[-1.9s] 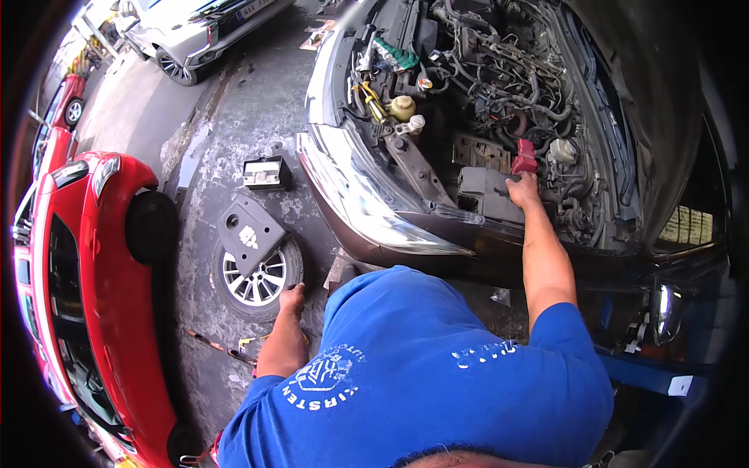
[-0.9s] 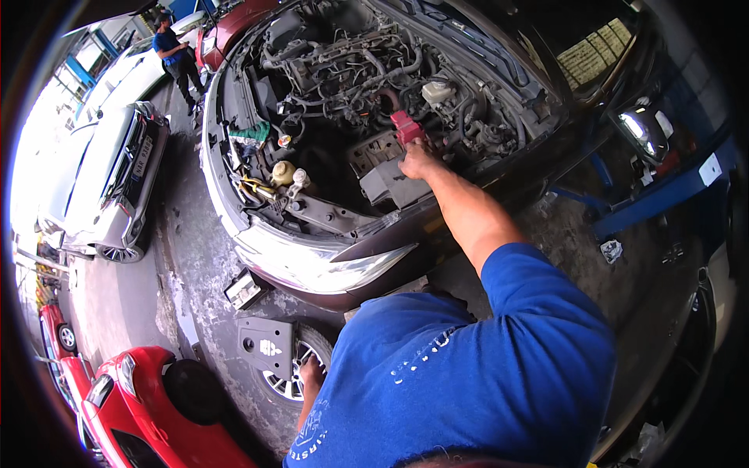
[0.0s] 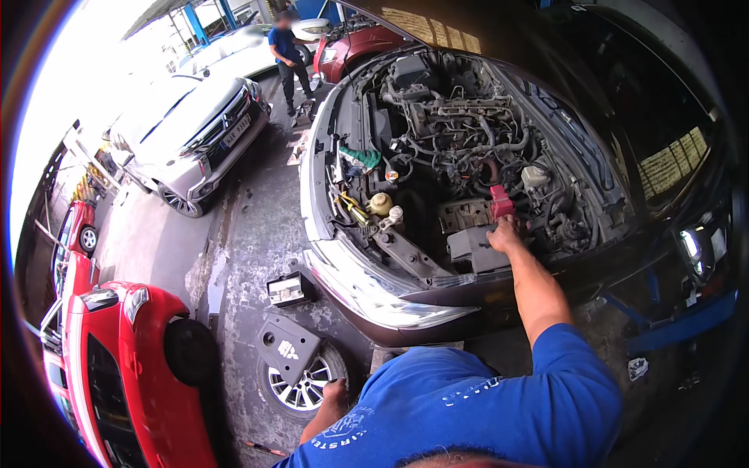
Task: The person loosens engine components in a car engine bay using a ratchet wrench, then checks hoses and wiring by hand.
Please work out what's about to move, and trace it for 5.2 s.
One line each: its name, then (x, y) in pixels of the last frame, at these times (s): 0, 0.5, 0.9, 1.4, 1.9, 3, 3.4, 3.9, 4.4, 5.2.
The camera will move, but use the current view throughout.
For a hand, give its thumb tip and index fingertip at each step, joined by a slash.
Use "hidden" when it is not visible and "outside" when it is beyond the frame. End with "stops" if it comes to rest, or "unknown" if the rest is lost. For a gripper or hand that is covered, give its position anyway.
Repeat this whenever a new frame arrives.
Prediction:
left hand: (344, 376)/(344, 380) (344, 376)/(340, 377) (342, 372)/(343, 376) (343, 372)/(342, 376) (346, 373)/(346, 377) (344, 373)/(340, 377) (344, 380)/(339, 384) (346, 389)/(342, 395) (344, 387)/(343, 392) (345, 382)/(341, 385)

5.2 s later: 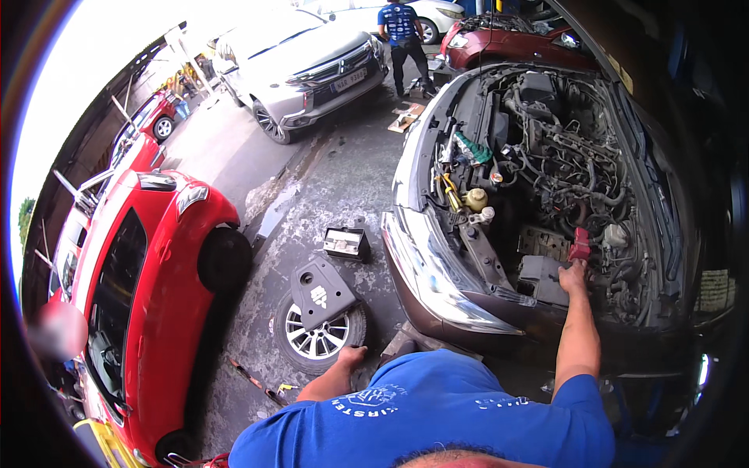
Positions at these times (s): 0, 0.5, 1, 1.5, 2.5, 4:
left hand: (366, 347)/(360, 349) (368, 347)/(362, 351) (366, 346)/(360, 351) (370, 343)/(364, 346) (371, 343)/(364, 345) (355, 326)/(352, 324)

